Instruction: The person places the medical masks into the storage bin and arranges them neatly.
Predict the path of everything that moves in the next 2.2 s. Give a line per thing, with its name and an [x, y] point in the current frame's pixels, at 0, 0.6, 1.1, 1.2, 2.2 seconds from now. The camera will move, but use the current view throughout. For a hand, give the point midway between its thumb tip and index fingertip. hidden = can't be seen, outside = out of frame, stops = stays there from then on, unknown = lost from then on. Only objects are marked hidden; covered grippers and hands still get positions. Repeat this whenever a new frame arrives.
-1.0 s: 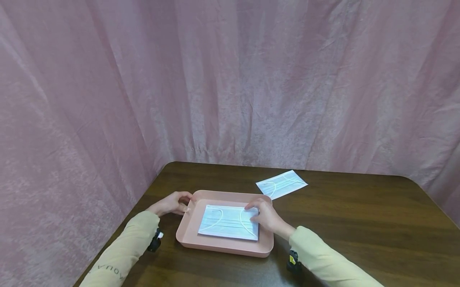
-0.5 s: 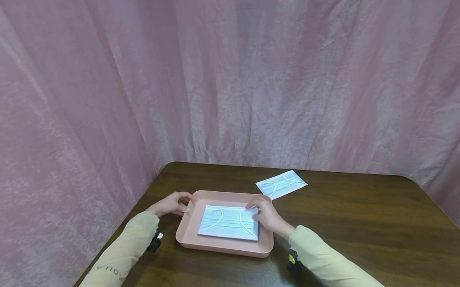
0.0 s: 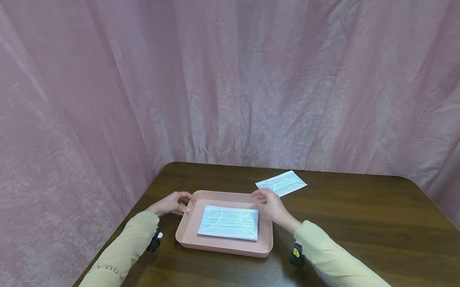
right hand: [251, 200] [252, 199] [262, 190] [268, 187] unknown

